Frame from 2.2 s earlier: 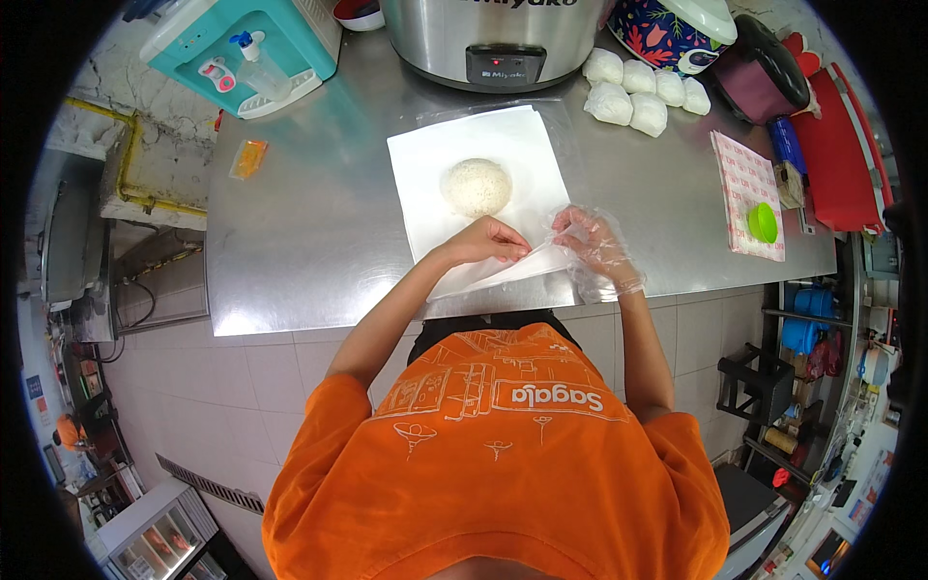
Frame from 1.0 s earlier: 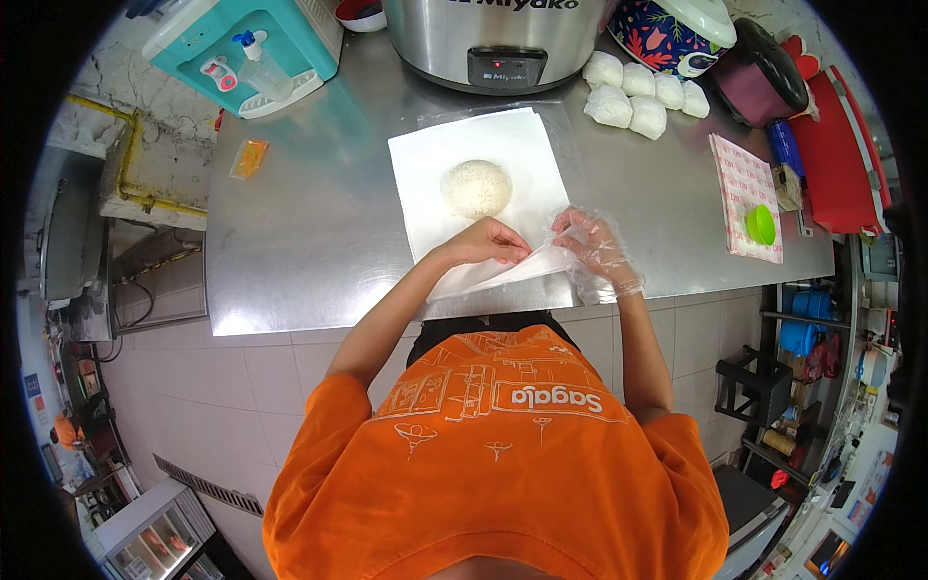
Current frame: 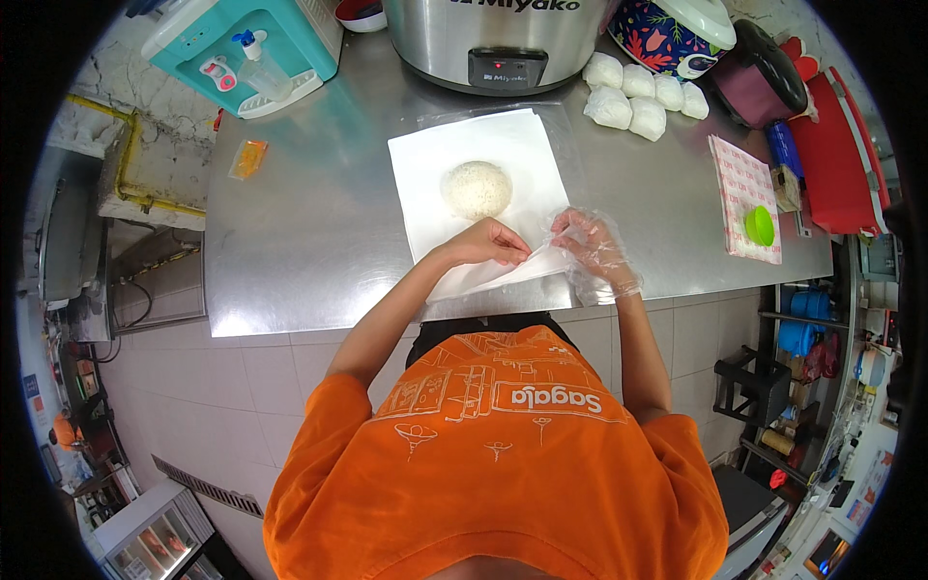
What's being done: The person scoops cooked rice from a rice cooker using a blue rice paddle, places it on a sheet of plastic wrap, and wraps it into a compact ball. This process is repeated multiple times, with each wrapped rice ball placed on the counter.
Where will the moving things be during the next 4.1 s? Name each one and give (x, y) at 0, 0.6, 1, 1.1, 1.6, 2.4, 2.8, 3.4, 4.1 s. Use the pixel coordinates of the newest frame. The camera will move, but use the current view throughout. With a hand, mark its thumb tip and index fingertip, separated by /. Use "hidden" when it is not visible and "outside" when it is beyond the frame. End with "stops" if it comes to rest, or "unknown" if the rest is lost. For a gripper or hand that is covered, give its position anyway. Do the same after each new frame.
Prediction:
left hand: (524, 259)/(529, 255) (522, 260)/(528, 254) (529, 263)/(528, 258) (531, 263)/(527, 257) (533, 255)/(527, 252) (530, 243)/(516, 239) (448, 256)/(442, 248) (422, 226)/(416, 233) (465, 198)/(460, 195)
right hand: (555, 244)/(560, 234) (555, 244)/(560, 234) (553, 246)/(558, 235) (553, 246)/(558, 234) (560, 240)/(560, 220) (544, 230)/(539, 209) (509, 233)/(492, 207) (526, 253)/(516, 239) (505, 212)/(509, 207)

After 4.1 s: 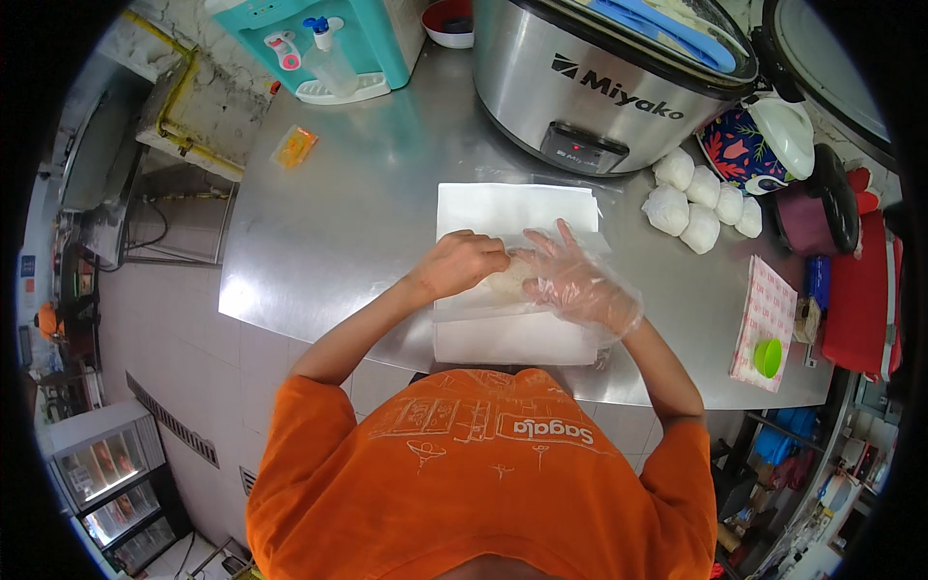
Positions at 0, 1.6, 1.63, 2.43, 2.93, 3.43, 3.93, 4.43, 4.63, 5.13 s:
white rice ball: (509, 275) (517, 272) (518, 272) (508, 252) (607, 270) (715, 244) (720, 244) stops
thin white wrapping sheet: (513, 278) (518, 272) (518, 271) (508, 252) (604, 269) (715, 244) (720, 244) stops
blue rice scoop: (660, 30) (660, 30) (660, 30) (660, 30) (660, 30) (660, 30) (660, 30) outside (685, 3) (664, 11)
left hand: (501, 270)/(497, 265) (489, 271)/(483, 258) (488, 274)/(483, 260) (488, 273)/(488, 221) (617, 315)/(606, 223) (658, 234)/(661, 187) (652, 241)/(663, 197) (439, 8)/outside (479, 24)/outside (493, 29)/outside
right hand: (535, 297)/(541, 292) (544, 271)/(539, 255) (544, 275)/(541, 257) (527, 251)/(529, 248) (613, 271)/(615, 247) (735, 240)/(736, 240) (773, 105)/(781, 95) (716, 9)/(724, 14) (719, 25)/(725, 27) (718, 47)/(721, 46)

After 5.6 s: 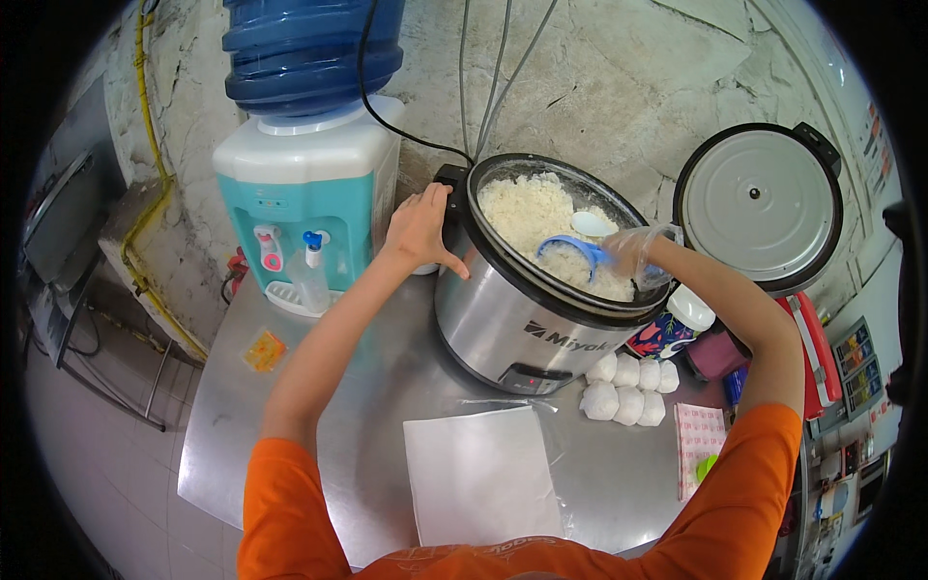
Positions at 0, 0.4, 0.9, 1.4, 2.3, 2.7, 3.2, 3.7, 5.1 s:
blue rice scoop: (577, 257) (565, 265) (619, 190) (597, 160) (586, 176) (608, 178) (607, 174) (562, 156) (593, 185)
white rice paddle: (593, 225) (593, 225) (593, 225) (581, 220) (607, 182) (623, 177) (619, 156) (580, 227) (636, 156)
white rice ball: hidden hidden (610, 174) (612, 143) (616, 169) (626, 164) (626, 175) (582, 151) (614, 180)
left hand: (461, 274)/(446, 186) (458, 274)/(443, 188) (549, 229)/(538, 215) (573, 184)/(562, 202) (557, 205)/(536, 217) (571, 199)/(564, 221) (559, 194)/(542, 213) (520, 183)/(512, 202) (551, 209)/(540, 228)
right hand: (617, 267)/(611, 260) (604, 288)/(594, 279) (603, 214)/(599, 224) (601, 233)/(597, 225) (621, 222)/(599, 205) (637, 207)/(624, 189) (626, 185)/(615, 166) (604, 223)/(600, 218) (654, 181)/(645, 164)

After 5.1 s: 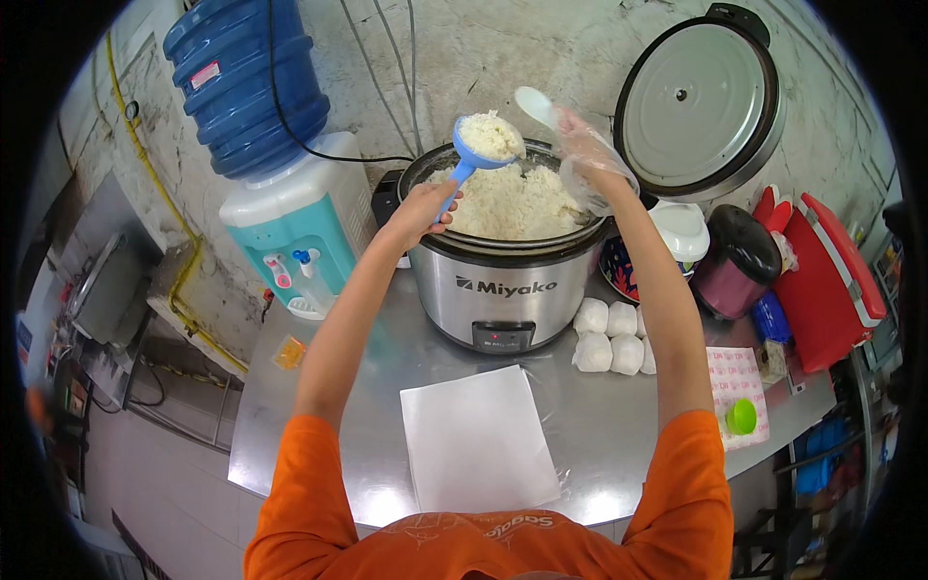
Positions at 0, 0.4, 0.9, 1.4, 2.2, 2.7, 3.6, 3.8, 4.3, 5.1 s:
blue rice scoop: (478, 148) (467, 150) (478, 160) (481, 159) (461, 163) (498, 414) (473, 436) (464, 433) hidden hidden
white rice paddle: (538, 107) (497, 143) (520, 133) (500, 161) (527, 188) (534, 201) (534, 201) (534, 201) hidden hidden
white rice ball: (490, 136) (481, 140) (491, 148) (495, 149) (466, 149) (475, 415) (471, 435) stops
left hand: (456, 181)/(460, 199) (455, 190)/(450, 206) (455, 200)/(459, 216) (463, 191)/(463, 206) (432, 219)/(453, 231) (447, 476)/(421, 425) (444, 478)/(423, 410) (442, 470)/(426, 412) (481, 511)/(479, 500) (497, 514)/(497, 504)
right hand: (559, 123)/(553, 111) (512, 164)/(504, 170) (531, 140)/(530, 143) (513, 175)/(512, 181) (523, 169)/(531, 168) (506, 408)/(504, 400) (483, 442)/(475, 421) (477, 429)/(468, 403) unknown

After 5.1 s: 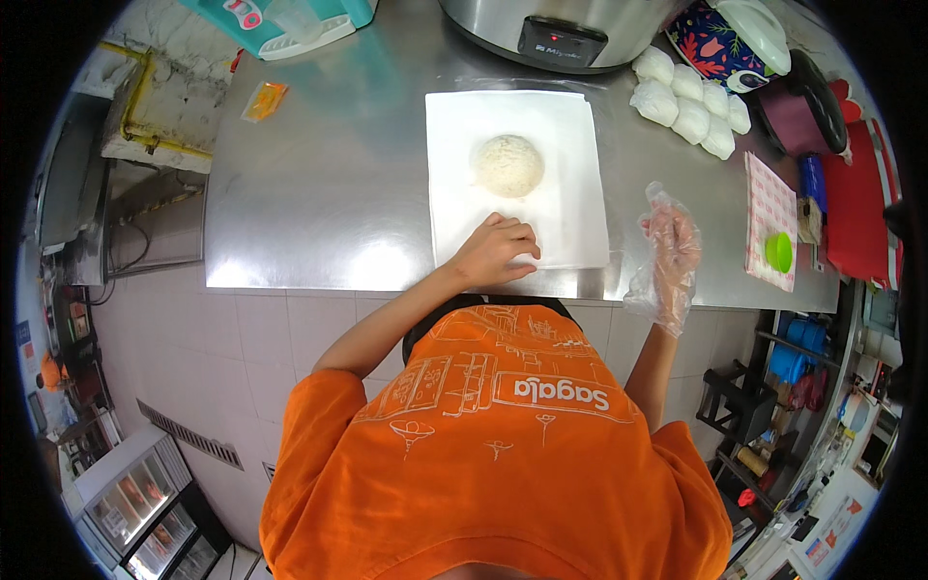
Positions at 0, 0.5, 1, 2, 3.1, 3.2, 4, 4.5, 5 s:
left hand: (531, 272)/(532, 258) (544, 269)/(545, 256) (546, 268)/(547, 256) (547, 237)/(549, 237) (540, 238)/(547, 235) (540, 238)/(546, 234) (538, 238)/(544, 238) (498, 229)/(497, 210) (456, 202)/(446, 230)
right hand: (658, 215)/(655, 210) (657, 222)/(653, 219) (650, 229)/(647, 223) (579, 234)/(575, 212) (576, 234)/(575, 210) (576, 234)/(575, 209) (576, 234)/(574, 211) (559, 212)/(555, 182) (534, 239)/(512, 225)

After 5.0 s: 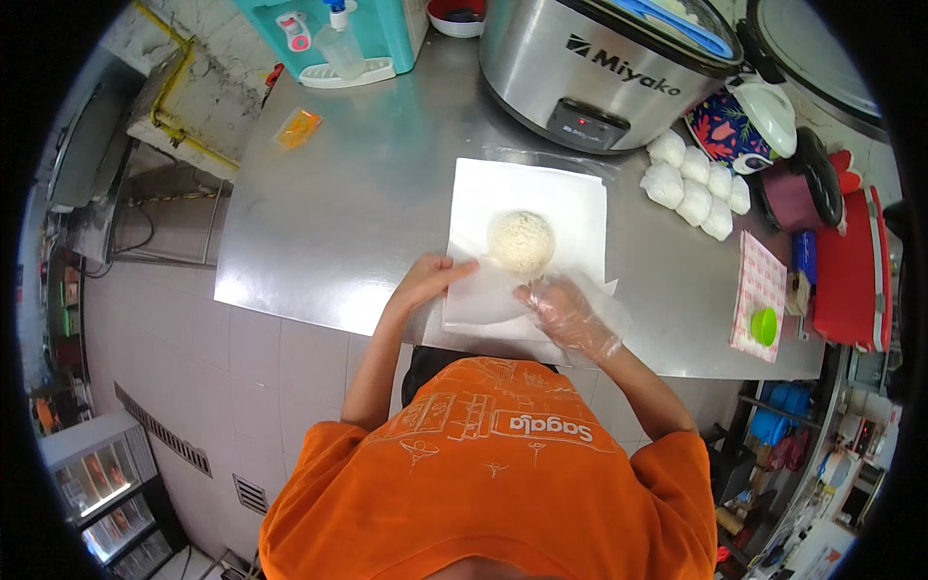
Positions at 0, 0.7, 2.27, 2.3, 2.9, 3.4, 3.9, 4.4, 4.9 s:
blue rice scoop: (676, 25) (676, 25) (676, 25) (676, 25) (676, 25) (676, 25) (676, 25) (621, 2) outside
white rice ball: (521, 242) (523, 243) (516, 232) (515, 231) (551, 224) (726, 258) (744, 223) (781, 207) hidden
thin white wrapping sheet: (525, 246) (528, 243) (516, 232) (515, 231) (550, 223) (728, 258) (745, 223) (781, 207) hidden
left hand: (469, 265)/(456, 289) (528, 212)/(524, 208) (476, 241)/(486, 222) (475, 237)/(486, 215) (556, 241)/(538, 196) (666, 209)/(664, 162) (650, 208)/(633, 169) (584, 72)/(595, 72) outside
right hand: (536, 308)/(518, 293) (547, 276)/(551, 266) (536, 239)/(541, 233) (537, 234)/(542, 229) (534, 232)/(568, 203) (727, 253)/(718, 248) (730, 215)/(748, 218) (629, 4)/outside outside

